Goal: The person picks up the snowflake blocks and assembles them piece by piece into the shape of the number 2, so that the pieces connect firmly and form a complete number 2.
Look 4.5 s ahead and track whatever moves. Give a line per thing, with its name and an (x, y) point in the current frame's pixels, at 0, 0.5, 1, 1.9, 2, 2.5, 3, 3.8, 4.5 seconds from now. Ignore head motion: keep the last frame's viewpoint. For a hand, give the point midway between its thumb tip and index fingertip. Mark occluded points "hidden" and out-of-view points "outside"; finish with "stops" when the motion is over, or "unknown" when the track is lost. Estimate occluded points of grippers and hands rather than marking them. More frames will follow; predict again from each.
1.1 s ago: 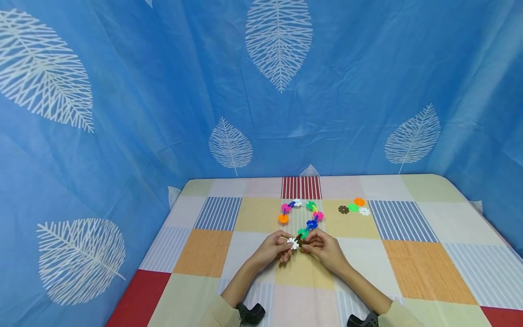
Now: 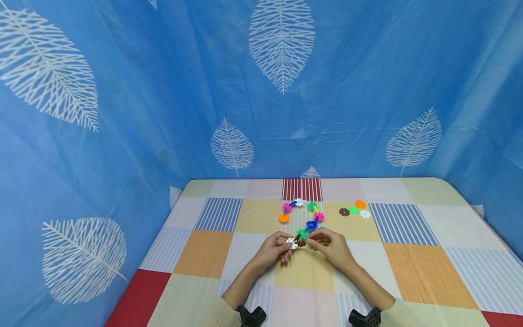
white snowflake block: (365, 214) (365, 213) (363, 214) (310, 242) stops
brown snowflake block: (344, 212) (344, 212) (344, 212) (344, 212) (344, 212) (344, 212) (344, 212) (348, 212) (322, 236)
right hand: (312, 240) (367, 210) (365, 214) (315, 243) (315, 243) (312, 244) (324, 228) (346, 214) (327, 237)

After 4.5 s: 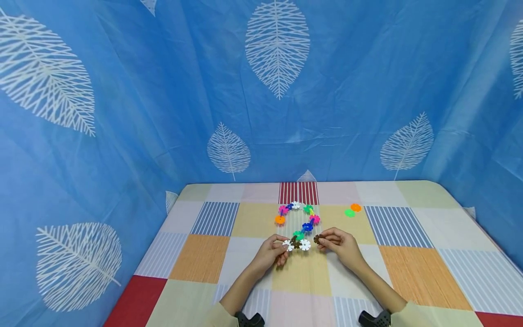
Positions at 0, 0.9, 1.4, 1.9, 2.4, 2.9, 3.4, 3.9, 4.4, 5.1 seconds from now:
brown snowflake block: (319, 239) (315, 248) stops
light green snowflake block: (350, 213) (350, 213) (350, 213) (350, 213) (350, 212) (354, 215) (329, 239) (324, 245) (322, 248) (322, 249)
right hand: (323, 240) (318, 251) (316, 251) (346, 218) (352, 211) (353, 216) (333, 237) (328, 245) (326, 248) (327, 249)

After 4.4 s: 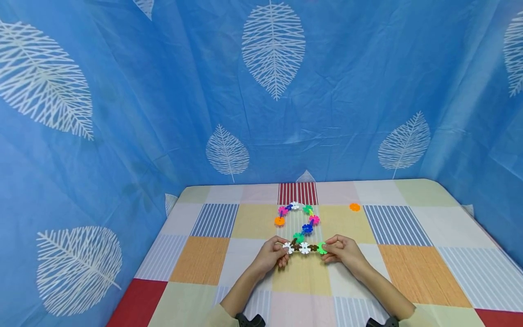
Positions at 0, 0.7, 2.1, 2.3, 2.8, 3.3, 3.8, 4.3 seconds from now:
orange snowflake block: (355, 207) (355, 207) (355, 207) (355, 207) (356, 207) (338, 229) (331, 244) (330, 247)
right hand: (326, 248) (326, 248) (348, 208) (358, 200) (359, 207) (342, 229) (335, 246) (333, 250)

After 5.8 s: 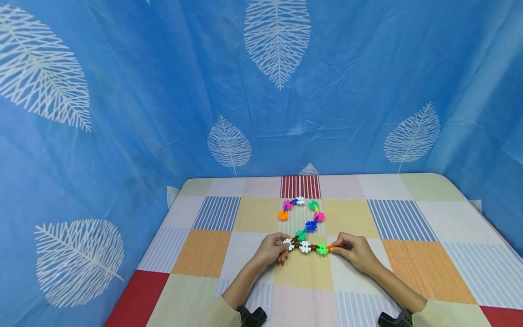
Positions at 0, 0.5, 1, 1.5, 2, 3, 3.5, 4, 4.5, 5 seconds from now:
left hand: (294, 244) (294, 244) (293, 242) (314, 237) (327, 251) stops

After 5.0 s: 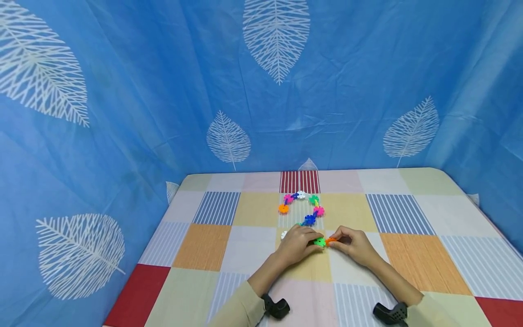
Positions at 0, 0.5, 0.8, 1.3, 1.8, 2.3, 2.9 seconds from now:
multicolored snowflake block chain: (310, 220) (310, 220) (310, 220) (310, 220) (310, 220) (326, 215) (318, 217)
brown snowflake block: hidden hidden hidden hidden (294, 238) (312, 233) (301, 233)
white snowflake block: hidden hidden hidden hidden (302, 240) (320, 234) (310, 235)
brown snowflake block: hidden hidden hidden hidden (311, 240) (330, 235) (318, 235)
light green snowflake block: (320, 242) (321, 243) (322, 243) (320, 244) (319, 241) (338, 237) (327, 236)
orange snowflake block: (331, 240) (331, 241) (331, 240) (329, 240) (329, 240) (348, 236) (337, 233)
left hand: (326, 244) (328, 246) (328, 246) (326, 245) (294, 235) (309, 233) (299, 235)
right hand: (334, 244) (333, 246) (332, 246) (330, 246) (328, 244) (347, 239) (338, 237)

